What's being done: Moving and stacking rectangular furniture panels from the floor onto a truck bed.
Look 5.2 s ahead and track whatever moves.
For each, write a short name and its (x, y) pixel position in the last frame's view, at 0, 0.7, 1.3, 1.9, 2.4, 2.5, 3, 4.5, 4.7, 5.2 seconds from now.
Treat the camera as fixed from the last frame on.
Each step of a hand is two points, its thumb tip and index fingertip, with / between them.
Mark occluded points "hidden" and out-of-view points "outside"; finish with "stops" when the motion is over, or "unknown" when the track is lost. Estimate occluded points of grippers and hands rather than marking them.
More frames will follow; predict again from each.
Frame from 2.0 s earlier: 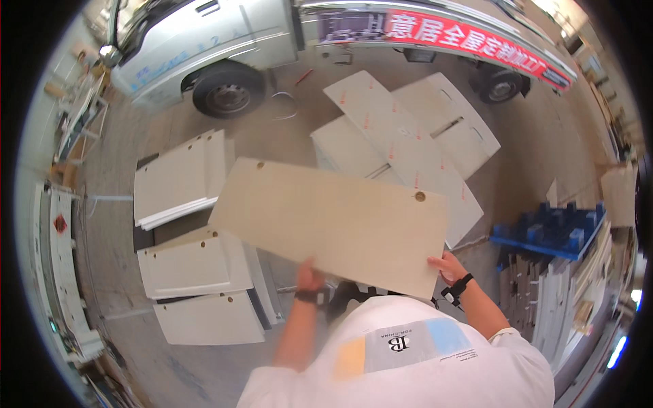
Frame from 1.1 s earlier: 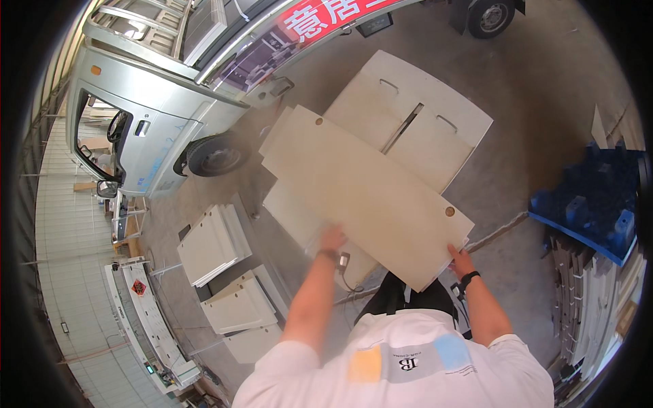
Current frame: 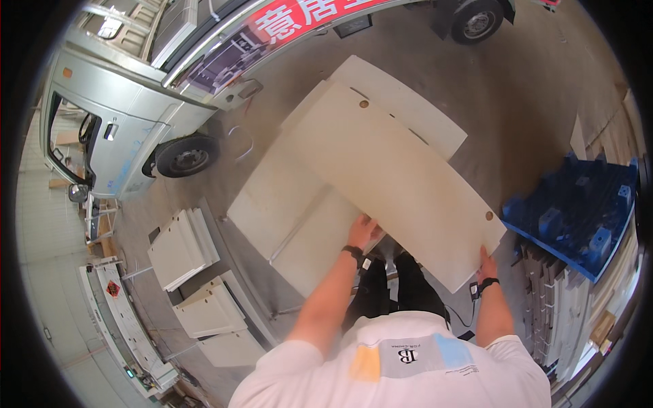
beige panel with two hinge holes: (400, 178) (402, 174) (394, 169) (372, 165) (372, 165) (372, 165) (372, 165) (404, 190) (399, 186) (395, 180)
white tape strip: (301, 222) (308, 224) (297, 231) (310, 197) (329, 166) (327, 166) (321, 169) (368, 138) (368, 138) (341, 125)
left hand: (373, 215)/(375, 216) (272, 258)/(280, 260) (258, 259)/(259, 257) (257, 241)/(258, 229) (234, 247)/(232, 238) (234, 246)/(232, 238) (256, 245)/(251, 237) (336, 252)/(335, 246) (337, 247)/(336, 241) (332, 253)/(330, 247)
right hand: (483, 244)/(478, 245) (483, 262)/(473, 261) (482, 222)/(488, 218) (383, 150)/(377, 151) (426, 91)/(422, 88) (420, 94)/(415, 90) (404, 120)/(407, 113) (495, 226)/(493, 226) (489, 233)/(490, 228) (474, 247)/(473, 256)

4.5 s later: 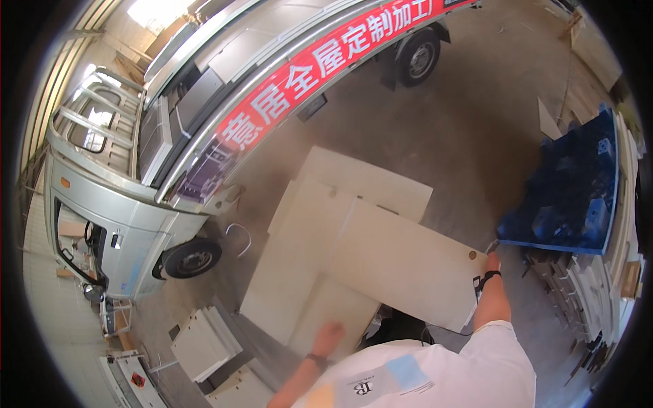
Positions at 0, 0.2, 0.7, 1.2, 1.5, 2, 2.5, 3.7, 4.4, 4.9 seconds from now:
beige panel with two hinge holes: (393, 255) (386, 254) (379, 252) (353, 245) (331, 231) (322, 228) stops
white tape strip: (345, 222) (345, 222) (318, 217) (293, 211) (278, 208) (273, 208) (273, 208) (273, 208) (273, 208) hidden
white tape strip: hidden hidden hidden (310, 312) (310, 312) (310, 312) (273, 352) (317, 264) (332, 236) (340, 233)
left hand: (342, 328)/(341, 322) (343, 323)/(341, 318) (340, 329)/(338, 323) (340, 343)/(339, 338) (333, 347)/(332, 342) (297, 339)/(310, 340) (267, 347)/(260, 343) (251, 338)/(242, 334) (296, 315)/(284, 311) (346, 310)/(341, 305)
right hand: (491, 252)/(489, 252) (486, 261)/(485, 256) (472, 283)/(475, 290) (443, 288)/(450, 283) (409, 264)/(417, 260) (420, 272)/(430, 258) (356, 290)/(350, 274) (370, 180)/(366, 178) (413, 203)/(416, 201) (438, 237)/(441, 239)

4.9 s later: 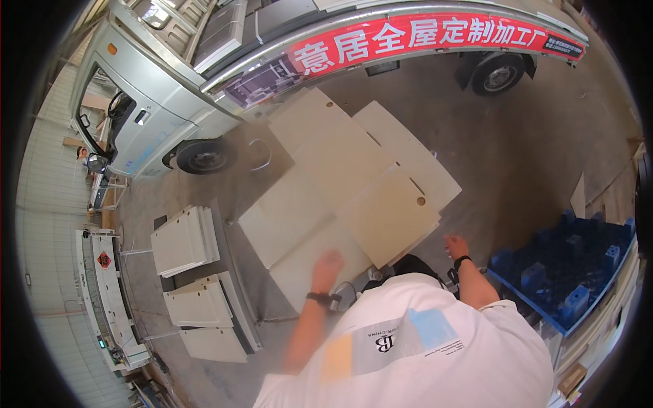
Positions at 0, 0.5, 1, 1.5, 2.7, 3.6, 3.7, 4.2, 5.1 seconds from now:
beige panel with two hinge holes: (355, 175) (353, 172) (354, 172) (361, 178) (463, 186) (459, 21) (451, 10) outside outside
white tape strip: hidden hidden hidden hidden (378, 191) (372, 44) (367, 30) outside outside
white tape strip: (367, 188) (368, 189) (368, 190) (367, 192) (490, 186) (484, 14) (474, 3) outside outside
left hand: (341, 258)/(338, 252) (322, 296)/(324, 294) (322, 317)/(323, 313) (327, 300)/(327, 297) (399, 228)/(403, 220) (443, 58)/(434, 52) (435, 33)/(427, 29) outside outside
right hand: (445, 234)/(446, 238) (400, 241)/(405, 243) (394, 239)/(399, 237) (392, 247)/(393, 244) (537, 207)/(539, 204) (533, 41)/(530, 39) (523, 24)/(519, 24) outside outside

